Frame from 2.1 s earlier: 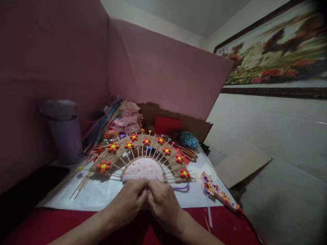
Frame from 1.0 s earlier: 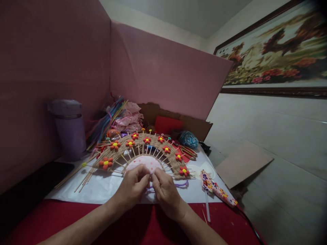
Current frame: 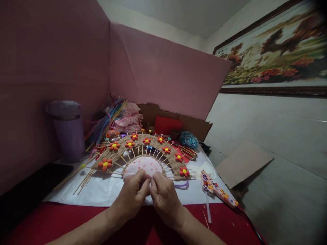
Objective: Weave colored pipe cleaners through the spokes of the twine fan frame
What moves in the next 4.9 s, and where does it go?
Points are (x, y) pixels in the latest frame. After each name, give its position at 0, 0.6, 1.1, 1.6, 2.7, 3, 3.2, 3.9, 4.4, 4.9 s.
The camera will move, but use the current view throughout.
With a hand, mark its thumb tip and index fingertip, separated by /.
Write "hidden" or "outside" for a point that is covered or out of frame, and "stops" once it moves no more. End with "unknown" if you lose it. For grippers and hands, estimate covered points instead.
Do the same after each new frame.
purple fuzzy pipe cleaner strand: (178, 186) (151, 189) stops
left hand: (150, 179)/(149, 186) (151, 174)/(151, 184) (151, 174)/(151, 181) (153, 174)/(152, 176) (150, 176)/(149, 181) (150, 176)/(150, 184) stops
right hand: (154, 181)/(151, 188) (155, 176)/(151, 185) (155, 177)/(151, 185) (153, 176)/(152, 185) (152, 177)/(150, 183) (152, 177)/(150, 183) (153, 177)/(150, 183) (153, 177)/(150, 180) stops

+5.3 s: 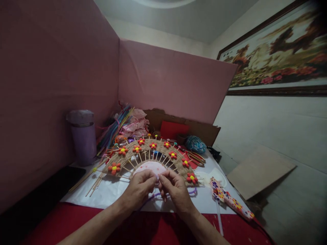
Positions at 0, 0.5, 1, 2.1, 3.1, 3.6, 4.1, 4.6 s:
left hand: (159, 176)/(156, 186) (160, 176)/(157, 187) (160, 176)/(156, 186) (162, 180)/(158, 190) (161, 180)/(157, 189) (161, 182)/(157, 191) (163, 183)/(155, 191) (160, 180)/(154, 191)
right hand: (160, 175)/(160, 181) (159, 176)/(161, 182) (160, 177)/(162, 183) (161, 180)/(166, 183) (162, 180)/(166, 183) (160, 182)/(166, 183) (159, 184)/(163, 184) (158, 183)/(163, 186)

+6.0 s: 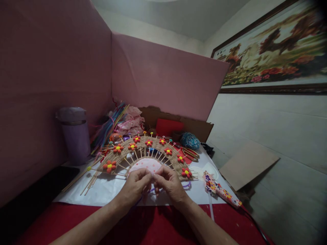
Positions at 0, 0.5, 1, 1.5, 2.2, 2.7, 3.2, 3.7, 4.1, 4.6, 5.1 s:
right hand: (154, 174)/(157, 178) (153, 176)/(157, 181) (153, 176)/(156, 182) (152, 175)/(156, 180) (153, 179)/(154, 185) (155, 174)/(154, 179) (155, 177)/(154, 182) (156, 177)/(153, 181) (156, 176)/(152, 179) (156, 179)/(155, 185) (157, 178)/(157, 184)

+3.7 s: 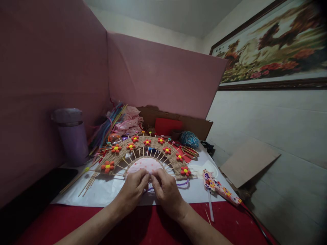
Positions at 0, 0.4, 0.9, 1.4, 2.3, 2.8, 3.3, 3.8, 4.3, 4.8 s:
left hand: (150, 173)/(147, 185) (151, 173)/(147, 185) (150, 178)/(147, 188) (150, 178)/(147, 188) (150, 174)/(147, 184) (150, 174)/(146, 185) (148, 181)/(147, 189) (149, 182)/(148, 190) (150, 173)/(147, 185) (150, 175)/(146, 186)
right hand: (154, 177)/(151, 181) (154, 175)/(150, 179) (154, 178)/(153, 185) (155, 177)/(155, 184) (153, 177)/(152, 186) stops

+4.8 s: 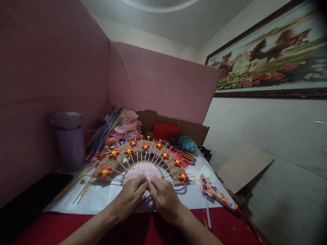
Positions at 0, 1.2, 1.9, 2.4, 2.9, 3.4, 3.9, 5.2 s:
left hand: (148, 181)/(144, 191) (150, 182)/(145, 193) (148, 187)/(147, 197) (153, 181)/(153, 180) (152, 178)/(149, 180) (152, 178)/(149, 181) (149, 175)/(147, 177) (149, 178)/(145, 189)
right hand: (150, 184)/(151, 193) (151, 184)/(153, 194) (150, 186)/(151, 196) (151, 179)/(153, 191) (152, 178)/(153, 189) (151, 178)/(153, 189) (156, 177)/(153, 176) (149, 184)/(147, 186)

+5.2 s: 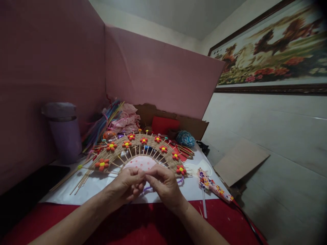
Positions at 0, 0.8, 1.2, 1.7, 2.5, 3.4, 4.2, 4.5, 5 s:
left hand: (147, 171)/(142, 182) (148, 171)/(142, 185) (149, 171)/(144, 187) (148, 170)/(143, 186) (148, 169)/(142, 184) (147, 168)/(144, 174) (145, 165)/(145, 168) (146, 166)/(147, 169) (148, 169)/(146, 174)
right hand: (146, 176)/(144, 179) (145, 176)/(145, 179) (147, 177)/(147, 179) (147, 176)/(147, 179) (146, 175)/(146, 178) (162, 159)/(159, 158) (159, 166)/(154, 162) (159, 168)/(152, 163) (209, 164)/(203, 158)

